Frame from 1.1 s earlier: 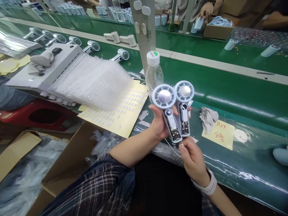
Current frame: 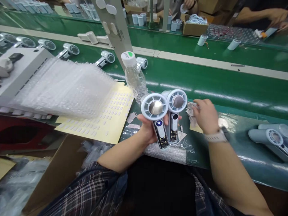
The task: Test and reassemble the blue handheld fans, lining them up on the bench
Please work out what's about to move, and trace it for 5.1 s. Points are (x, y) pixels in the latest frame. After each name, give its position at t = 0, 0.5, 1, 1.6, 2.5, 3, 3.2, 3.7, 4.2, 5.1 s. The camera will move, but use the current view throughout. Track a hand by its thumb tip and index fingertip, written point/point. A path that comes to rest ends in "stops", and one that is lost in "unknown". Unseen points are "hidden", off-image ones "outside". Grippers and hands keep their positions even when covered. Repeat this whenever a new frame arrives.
light blue handheld fan: (157, 118) (164, 119) (167, 123) (168, 123) (168, 125) (172, 112) (176, 119) (177, 118) (172, 114) (173, 118)
light blue handheld fan: (176, 113) (180, 116) (183, 121) (184, 124) (186, 120) (212, 122) (210, 125) (203, 122) stops
grey wiping cloth: (193, 112) (177, 125) (182, 127) (199, 117) (197, 121) stops
left hand: (136, 115)/(165, 126) (148, 111)/(170, 127) (153, 113)/(171, 130) (154, 110)/(173, 132) (157, 117)/(175, 130) (175, 121)/(176, 115) (182, 135)/(179, 123) (182, 136)/(179, 122) (179, 126)/(173, 117) (179, 129)/(176, 121)
right hand: (195, 107)/(192, 106) (180, 128)/(174, 129) (186, 131)/(179, 131) (200, 121)/(197, 120) (199, 116)/(213, 99) (198, 134)/(200, 122) (200, 136)/(200, 126) (194, 134)/(194, 124) (196, 132)/(195, 124) (200, 129)/(195, 123)

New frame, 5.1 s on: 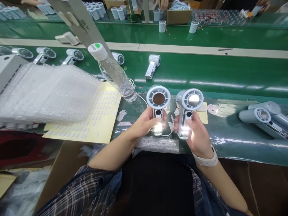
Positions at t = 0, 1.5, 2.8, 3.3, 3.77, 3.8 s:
light blue handheld fan: (158, 109) (165, 114) (182, 84) (174, 89) (176, 108) (176, 109)
light blue handheld fan: (188, 110) (187, 116) (217, 79) (197, 86) (207, 96) (208, 97)
left hand: (163, 119)/(162, 113) (156, 119)/(157, 110) (180, 97)/(182, 88) (177, 96)/(178, 93) (178, 104)/(186, 95) (178, 105)/(187, 96)
right hand: (185, 116)/(182, 112) (196, 127)/(180, 120) (218, 83)/(214, 75) (204, 91)/(195, 84) (190, 114)/(199, 94) (191, 115)/(200, 95)

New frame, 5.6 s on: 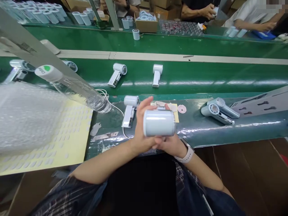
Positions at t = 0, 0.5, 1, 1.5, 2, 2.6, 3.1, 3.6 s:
light blue handheld fan: (159, 122) (199, 122) (204, 100) (202, 101) stops
light blue handheld fan: hidden (207, 115) (212, 95) (199, 98) stops
light blue handheld fan: (157, 74) (157, 74) (157, 74) (168, 74) (144, 72) (143, 75) (146, 105) (135, 100)
light blue handheld fan: (117, 74) (117, 74) (117, 74) (117, 74) (119, 75) (89, 80) hidden hidden
light blue handheld fan: (216, 112) (215, 109) (222, 95) (216, 99) stops
light blue handheld fan: (226, 107) (225, 107) (231, 98) (218, 97) (218, 97) (218, 97) (218, 97) hidden
white charging cable: (125, 134) (125, 134) (125, 134) (125, 134) (125, 134) (125, 134) (137, 142) (129, 145)
right hand: (153, 143)/(165, 103) (200, 125)/(214, 109) (203, 105)/(223, 98) (155, 82)/(158, 80) (131, 81)/(137, 79) (133, 93)/(138, 93) (146, 123)/(148, 122) (132, 136)/(133, 136)

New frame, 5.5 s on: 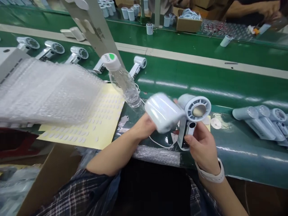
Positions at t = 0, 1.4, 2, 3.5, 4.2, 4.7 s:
light blue handheld fan: (192, 118) (195, 121) (194, 121) (204, 122) (204, 125) (194, 121)
light blue handheld fan: (163, 113) (172, 116) (164, 114) (177, 122) (179, 129) (200, 122)
left hand: (165, 122)/(174, 112) (173, 132)/(170, 116) (175, 124)/(169, 114) (173, 139)/(176, 123) (172, 124)/(174, 116) (163, 122)/(171, 108)
right hand: (182, 133)/(181, 120) (188, 135)/(187, 120) (188, 128)/(187, 119) (206, 126)/(194, 124) (214, 124)/(200, 118) (205, 117)/(199, 105)

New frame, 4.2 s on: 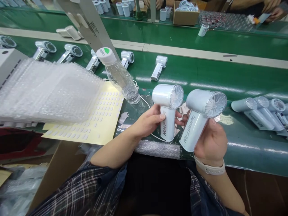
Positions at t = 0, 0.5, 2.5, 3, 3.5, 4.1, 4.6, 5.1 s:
light blue handheld fan: (250, 112) (250, 112) (250, 112) (250, 112) (250, 112) (256, 109) stops
light blue handheld fan: (201, 115) (199, 112) (195, 122) hidden hidden (239, 106) stops
light blue handheld fan: (168, 109) (170, 108) (167, 127) (100, 131) (202, 135) (220, 104) (224, 105) (224, 105)
light blue handheld fan: (157, 96) (157, 96) (157, 96) (157, 96) (157, 96) (160, 101) (155, 92) (150, 103)
light blue handheld fan: (159, 67) (159, 67) (159, 67) (159, 67) (159, 67) (159, 67) (185, 67) (163, 101)
grey wiping cloth: (184, 110) (184, 110) (184, 110) (184, 110) (184, 110) (184, 110) (184, 110) (184, 117)
left hand: (169, 115)/(171, 108) (159, 114)/(169, 101) (171, 132)/(173, 125) (140, 111)/(133, 93) (203, 175)/(197, 116) (162, 112)/(152, 91) (166, 105)/(160, 94) (145, 94)/(163, 100)
right hand: (210, 114)/(197, 110) (202, 108)/(196, 97) (188, 129)/(199, 116) unknown

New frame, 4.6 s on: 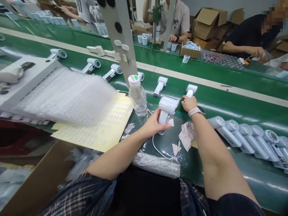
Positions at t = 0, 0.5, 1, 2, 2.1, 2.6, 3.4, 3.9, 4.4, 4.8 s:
light blue handheld fan: (166, 112) (165, 119) (157, 120) (153, 120) (153, 121) (156, 124) (175, 126) (175, 123) (174, 124) (173, 123)
light blue handheld fan: (190, 92) (175, 127) (168, 127) (166, 123) (167, 123) (171, 124) (217, 137) (207, 134) (204, 135) (199, 137)
grey wiping cloth: (187, 135) (187, 136) (176, 125) stops
left hand: (173, 123)/(167, 112) (158, 112)/(170, 118) (146, 115)/(164, 122) (141, 113)/(160, 124) (141, 115)/(160, 125) (144, 122)/(165, 127) (179, 144)/(177, 132) (178, 142)/(176, 127) (178, 136)/(174, 126) (177, 135)/(174, 126)
right hand: (179, 100)/(181, 97) (187, 132)/(186, 127) (176, 144)/(179, 149) (169, 145)/(166, 151) (171, 144)/(168, 152) (174, 144)/(171, 151) (195, 141)/(193, 136) (193, 142)/(191, 136) stops

